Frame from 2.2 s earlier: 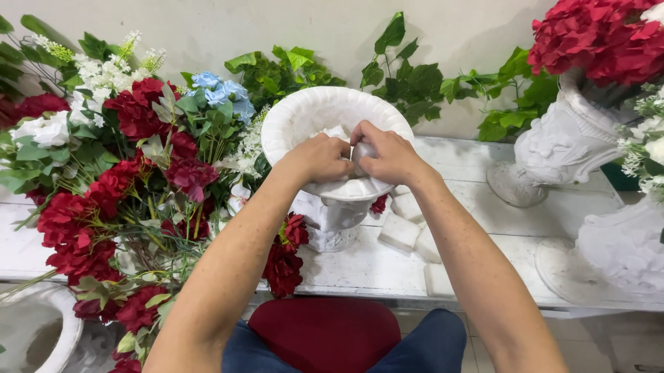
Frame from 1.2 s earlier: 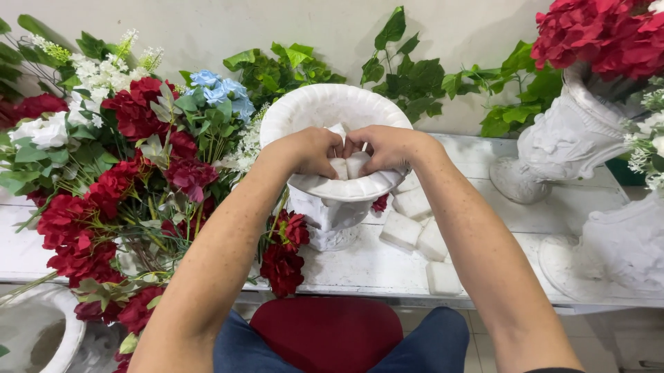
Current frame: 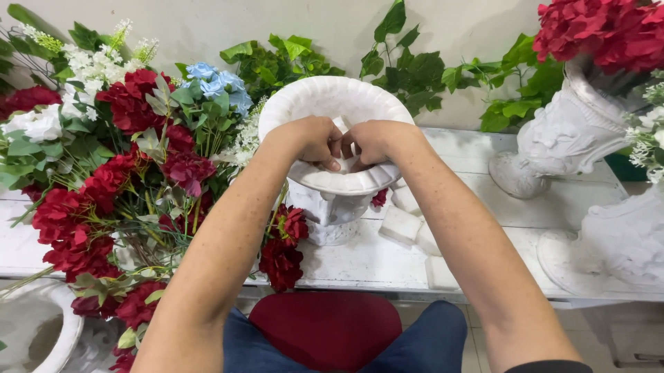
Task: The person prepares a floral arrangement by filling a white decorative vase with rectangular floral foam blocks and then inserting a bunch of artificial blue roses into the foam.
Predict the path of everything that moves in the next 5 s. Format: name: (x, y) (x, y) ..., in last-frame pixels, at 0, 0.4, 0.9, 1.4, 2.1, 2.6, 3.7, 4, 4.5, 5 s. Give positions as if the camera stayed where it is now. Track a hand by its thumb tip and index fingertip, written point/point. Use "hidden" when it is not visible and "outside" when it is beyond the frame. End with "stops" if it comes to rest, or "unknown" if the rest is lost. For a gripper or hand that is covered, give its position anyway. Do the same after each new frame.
left hand: (335, 172)/(336, 159) (338, 169)/(340, 162) (335, 171)/(338, 162) (333, 170)/(330, 159) (339, 169)/(328, 150) (341, 173)/(322, 150) (334, 175)/(325, 153) (331, 174)/(322, 161) (329, 171)/(328, 126) (328, 171)/(328, 135)
right hand: (356, 175)/(349, 159) (360, 170)/(352, 161) (356, 175)/(353, 160) (356, 165)/(358, 155) (356, 173)/(360, 161) (362, 165)/(359, 159) (359, 160)/(360, 153) (357, 173)/(360, 163) (356, 175)/(346, 129) (353, 175)/(337, 130)

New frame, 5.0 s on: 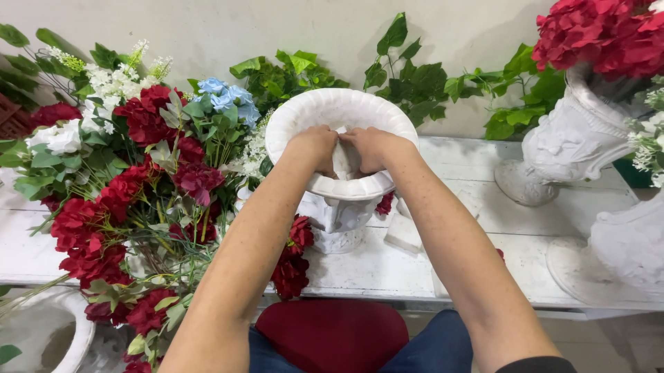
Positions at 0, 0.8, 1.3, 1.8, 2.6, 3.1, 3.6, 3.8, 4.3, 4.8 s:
left hand: (333, 180)/(332, 144) (347, 180)/(334, 136) (347, 178)/(342, 137) (341, 180)/(336, 180) (348, 224)/(335, 185) (357, 207)/(336, 160) (223, 181)/(228, 147) (196, 182)/(199, 156) (195, 157)/(202, 153) (219, 167)/(209, 165)
right hand: (357, 183)/(341, 139) (343, 180)/(340, 135) (352, 162)/(353, 146) (349, 177)/(347, 174) (357, 180)/(374, 194) (346, 162)/(348, 164) (234, 184)/(231, 145) (202, 189)/(207, 160) (226, 165)/(229, 154) (229, 169)/(233, 162)

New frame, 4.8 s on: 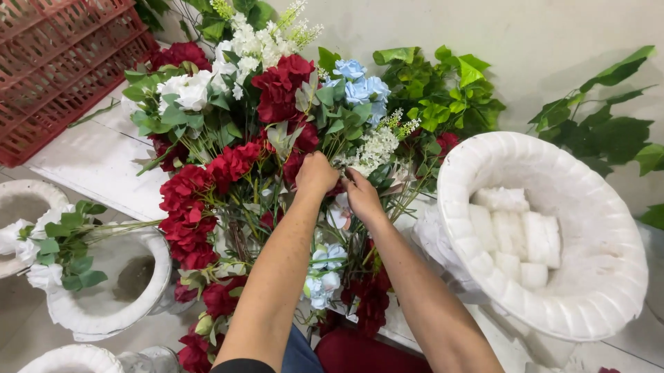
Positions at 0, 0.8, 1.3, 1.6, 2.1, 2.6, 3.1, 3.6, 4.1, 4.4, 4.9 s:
bunch of artificial blue roses: (350, 112) (365, 105) (366, 78) (322, 59) (304, 38) outside outside outside outside outside outside
left hand: (332, 171)/(320, 162) (330, 165)/(331, 164) (340, 181)/(339, 146) (342, 177)/(338, 142) (338, 190)/(325, 138) (380, 173)/(386, 140) (527, 150)/(539, 143) outside outside (609, 212)/(649, 193) (629, 215)/outside
right hand: (344, 179)/(347, 168) (327, 162)/(333, 159) (337, 152)/(344, 151) (345, 159)/(353, 150) (336, 163)/(361, 118) (382, 145)/(406, 97) (528, 108)/(579, 25) outside outside outside outside

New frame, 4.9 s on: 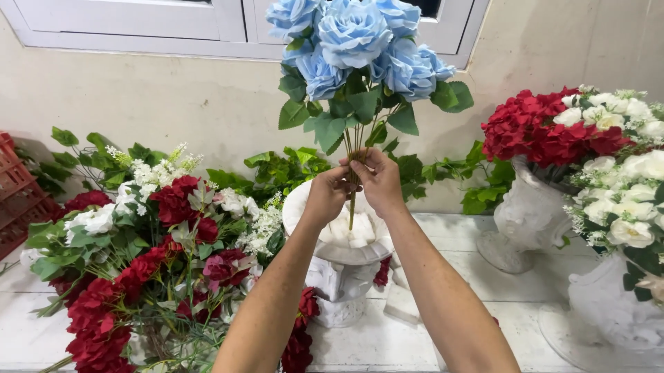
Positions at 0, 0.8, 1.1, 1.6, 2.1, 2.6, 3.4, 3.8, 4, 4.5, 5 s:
bunch of artificial blue roses: (362, 88) (366, 88) (363, 87) (365, 90) (364, 104) (367, 111) (367, 122) (354, 120) (360, 125) (377, 123) (366, 119)
left hand: (358, 185)/(364, 170) (355, 183)/(362, 170) (351, 190)/(357, 182) (349, 195)/(355, 192) (348, 200)/(354, 199) (345, 203)/(353, 203) (346, 210)/(351, 209) (348, 215)/(350, 219) (350, 214)/(347, 221) (352, 210)/(347, 217) (351, 207)/(349, 210)
right hand: (353, 160)/(352, 157) (352, 160)/(353, 156) (349, 174)/(347, 168) (350, 178)/(344, 174) (347, 185)/(345, 181) (348, 187)/(345, 184) (349, 195)/(347, 194) (348, 200)/(347, 201) (350, 200)/(348, 200) (354, 194)/(351, 193) (350, 193)/(348, 188)

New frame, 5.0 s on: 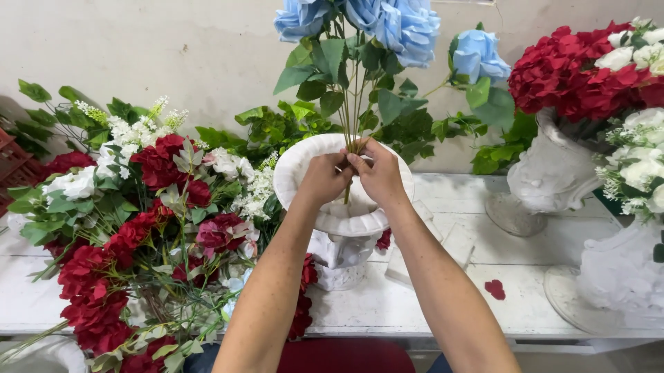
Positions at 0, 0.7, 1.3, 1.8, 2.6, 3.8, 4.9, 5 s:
bunch of artificial blue roses: (368, 62) (363, 52) (355, 40) (331, 23) (197, 92) (209, 175) (218, 178) (218, 178)
left hand: (351, 168)/(348, 172) (348, 158)/(348, 159) (338, 154)/(346, 152) (325, 128)/(332, 123) (200, 191)/(204, 177) (213, 247)/(210, 237) (326, 195)/(321, 161) (358, 195)/(353, 162)
right hand: (349, 152)/(346, 147) (347, 151)/(339, 145) (336, 154)/(335, 135) (321, 133)/(321, 104) (198, 192)/(205, 166) (212, 250)/(203, 232) (324, 219)/(329, 169) (359, 220)/(364, 171)

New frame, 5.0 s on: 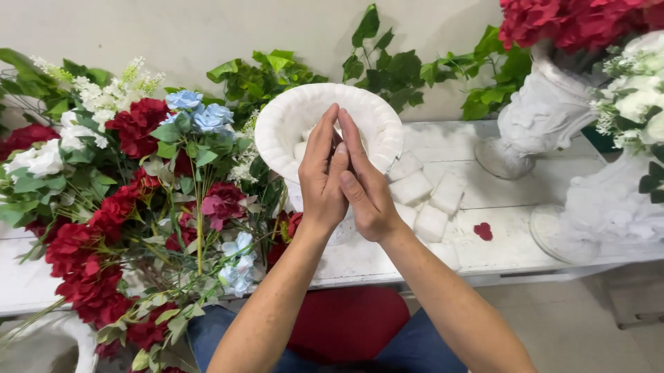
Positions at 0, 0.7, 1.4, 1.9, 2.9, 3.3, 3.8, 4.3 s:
white rectangular foam block: (444, 256) (444, 256) (444, 256) (448, 261) (431, 104) (335, 102) (327, 117) (329, 122)
left hand: (341, 144)/(333, 108) (447, 182)/(443, 160) (426, 215)/(421, 215) (444, 246)/(431, 250) (428, 124)/(413, 82) (350, 106)/(318, 122) (328, 116)/(314, 131) (329, 119)/(319, 125)
right hand: (343, 170)/(344, 117) (454, 188)/(453, 164) (431, 222)/(437, 211) (456, 254)/(464, 252) (444, 119)/(460, 90) (345, 95)/(340, 90) (336, 113)/(325, 104) (344, 115)/(325, 109)

